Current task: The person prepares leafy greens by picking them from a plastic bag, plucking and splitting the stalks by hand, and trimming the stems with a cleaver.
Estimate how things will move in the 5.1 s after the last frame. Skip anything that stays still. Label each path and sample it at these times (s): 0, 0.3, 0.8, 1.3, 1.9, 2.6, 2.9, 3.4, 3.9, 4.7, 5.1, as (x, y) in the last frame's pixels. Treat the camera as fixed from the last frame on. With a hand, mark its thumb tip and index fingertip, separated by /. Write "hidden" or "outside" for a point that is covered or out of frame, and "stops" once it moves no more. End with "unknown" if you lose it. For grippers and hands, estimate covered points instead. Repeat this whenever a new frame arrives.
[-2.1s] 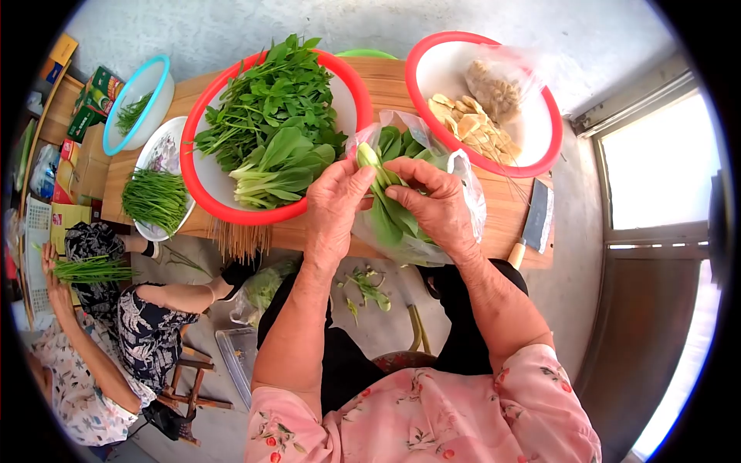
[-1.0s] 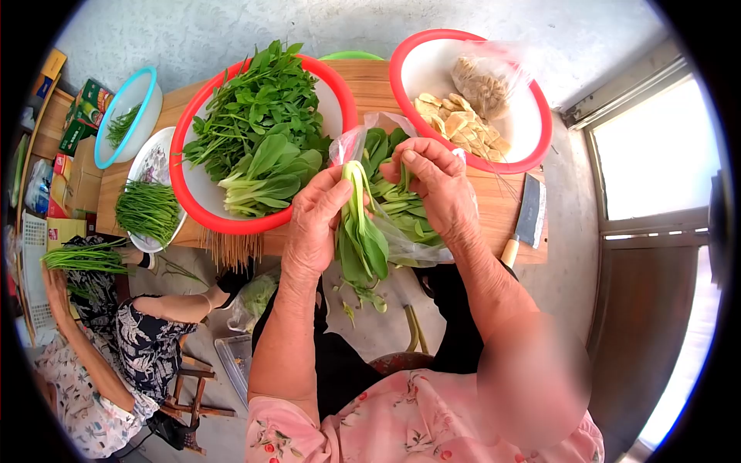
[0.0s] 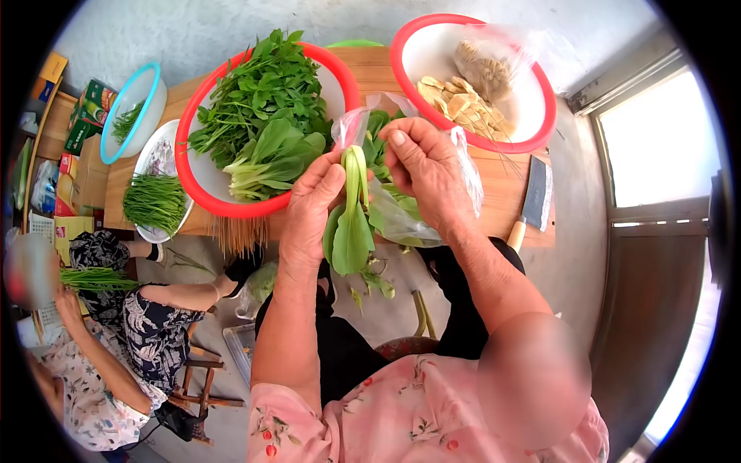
bok choy head: (351, 218) (357, 267) (356, 366) (361, 345) (380, 341) (380, 333) (374, 333) (375, 332) (374, 337) (380, 311) (377, 314)
left hand: (336, 163)/(352, 153) (353, 215)/(361, 205) (369, 338)/(371, 324) (360, 318)/(362, 305) (370, 324)/(371, 316) (360, 313)/(362, 305) (360, 311)/(360, 303) (362, 311)/(359, 302) (358, 314)/(366, 308) (309, 303)/(309, 290) (321, 298)/(323, 288)
right hand: (394, 132)/(384, 139) (372, 208)/(374, 204) (382, 332)/(376, 322) (370, 320)/(367, 308) (381, 319)/(378, 318) (372, 313)/(367, 305) (375, 308)/(372, 300) (364, 312)/(367, 308) (375, 318)/(375, 319) (437, 276)/(423, 262) (422, 277)/(410, 266)

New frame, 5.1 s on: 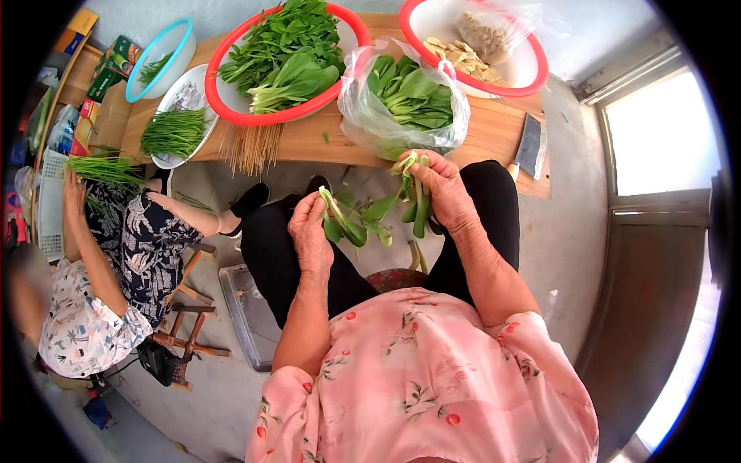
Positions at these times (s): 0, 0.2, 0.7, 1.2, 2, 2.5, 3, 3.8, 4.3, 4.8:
bok choy head: (368, 211) (369, 219) (370, 234) (374, 233) (372, 226) (368, 223) (377, 230) (294, 93) (292, 80) (292, 80)
left hand: (318, 197)/(321, 190) (330, 197)/(334, 190) (346, 202)/(349, 197) (354, 204)/(355, 199) (347, 202)/(353, 198) (348, 201)/(352, 196) (365, 202)/(368, 187) (247, 82)/(251, 81) (309, 153)/(316, 146) (312, 157)/(318, 147)
right hand: (412, 166)/(402, 157) (390, 186)/(381, 173) (361, 209)/(355, 203) (366, 209)/(367, 209) (371, 200)/(370, 200) (368, 188)/(366, 187) (362, 185)/(364, 178) (382, 193)/(379, 189) (365, 215)/(362, 210) (370, 209)/(367, 208)

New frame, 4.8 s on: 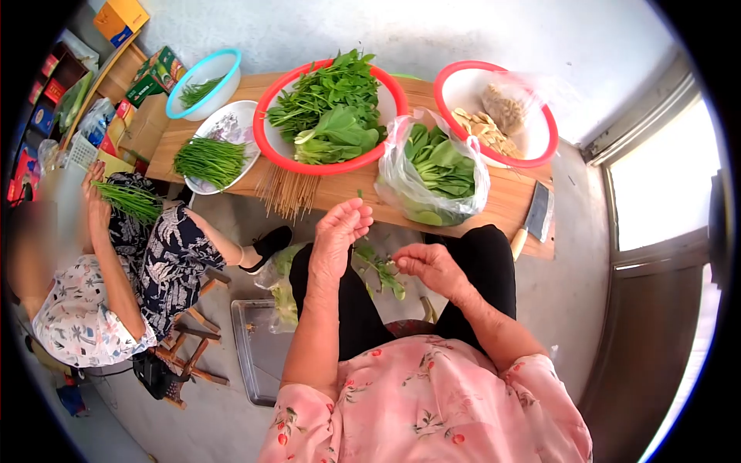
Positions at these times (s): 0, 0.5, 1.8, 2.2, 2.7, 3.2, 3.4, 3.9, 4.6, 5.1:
bok choy head: hidden hidden (466, 134) (393, 247) (391, 266) (396, 277) (394, 275) (396, 277) (394, 278) (387, 277)
left hand: (356, 211)/(360, 202) (349, 211)/(354, 202) (361, 228)/(365, 211) (355, 244)/(347, 231) (388, 259)/(377, 245) (391, 266)/(385, 248) (387, 258)/(386, 246) (398, 262)/(392, 246) (383, 250)/(384, 246) (380, 251)/(384, 250)
right hand: (401, 262)/(397, 261) (426, 171)/(423, 168) (473, 146)/(472, 135) (403, 234)/(397, 222) (398, 263)/(392, 250) (398, 258)/(394, 250) (409, 242)/(405, 240) (399, 254)/(396, 248) (393, 256)/(388, 249) (393, 251)/(387, 248)

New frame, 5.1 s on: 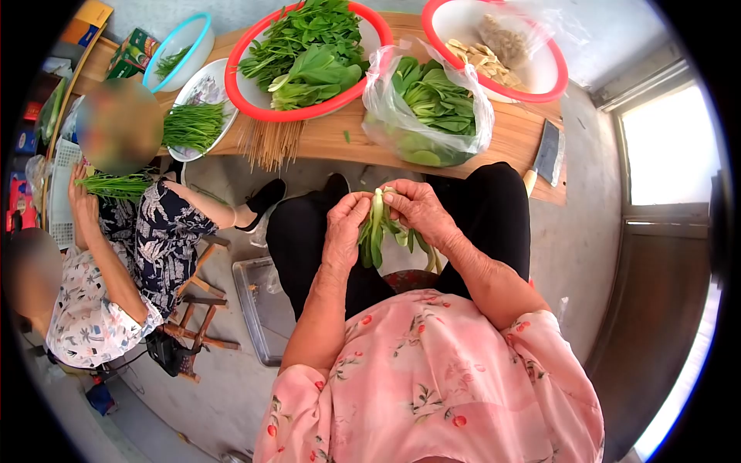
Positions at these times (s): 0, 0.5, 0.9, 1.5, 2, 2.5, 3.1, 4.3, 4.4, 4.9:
bok choy head: (377, 227) (384, 225) (401, 214) (388, 221) (390, 224) (391, 232) (386, 226) (384, 215) (388, 219) (371, 201)
left hand: (368, 198)/(373, 196) (376, 216)/(374, 209) (382, 210)/(373, 201) (381, 213)/(380, 206) (385, 214)/(381, 207) (381, 217)/(381, 215) (377, 204)/(373, 197) (376, 188)/(388, 184) (383, 190)/(391, 186) (368, 175)/(369, 162)
right hand: (382, 197)/(376, 194) (385, 211)/(389, 210) (373, 206)/(383, 202) (381, 203)/(383, 199) (386, 205)/(385, 196) (388, 212)/(385, 209) (375, 205)/(378, 198) (381, 185)/(372, 178) (379, 186)/(370, 178) (396, 174)/(382, 169)

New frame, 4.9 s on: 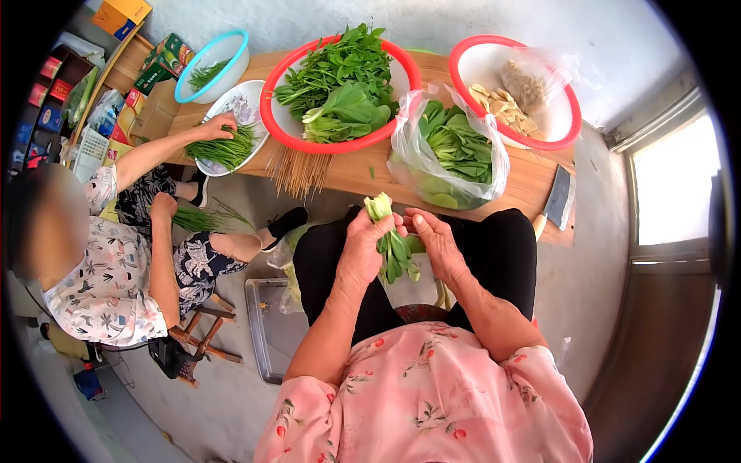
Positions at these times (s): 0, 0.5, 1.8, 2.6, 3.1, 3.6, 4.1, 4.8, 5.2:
bok choy head: (390, 240) (341, 110) stops
bok choy head: hidden hidden (450, 112) (386, 134) (396, 145) (385, 143) (392, 135) stops
left hand: (390, 217)/(392, 204) (323, 127)/(325, 136) (410, 117)/(414, 112) (384, 109)/(388, 102) (395, 117)/(396, 108) (388, 118)/(390, 116) (383, 108)/(389, 107) (385, 119)/(392, 123) (384, 114)/(388, 115)
right hand: (415, 217)/(403, 211) (412, 229)/(406, 222) (444, 112)/(450, 99) (400, 107)/(398, 102) (395, 111)/(396, 112) (402, 112)/(404, 112) (392, 108)/(391, 106) (401, 111)/(395, 116) (393, 112)/(385, 110)

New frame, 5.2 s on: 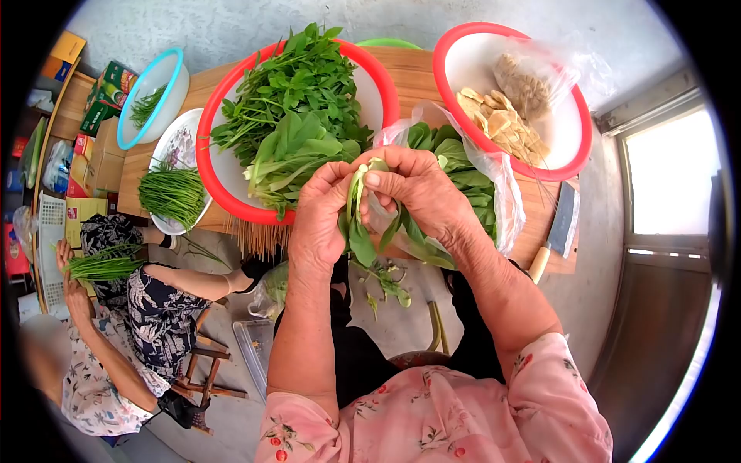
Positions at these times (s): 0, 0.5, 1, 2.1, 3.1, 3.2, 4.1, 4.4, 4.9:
bok choy head: (366, 214) (360, 219) (364, 215) (365, 216) (387, 197) (393, 197) (291, 173) (303, 167) (310, 164)
left hand: (352, 173)/(358, 172) (362, 194)/(362, 184) (365, 201)/(374, 196) (364, 181)/(363, 177) (372, 175)/(380, 164) (394, 183)/(384, 151) (267, 179)/(244, 170) (288, 178)/(269, 160) (312, 173)/(299, 165)
right hand: (366, 180)/(353, 173) (374, 190)/(372, 181) (386, 177)/(379, 186) (368, 198)/(362, 177) (381, 154)/(370, 154) (387, 150)/(374, 150) (434, 132)/(426, 129) (427, 168)/(423, 168) (423, 203)/(422, 203)

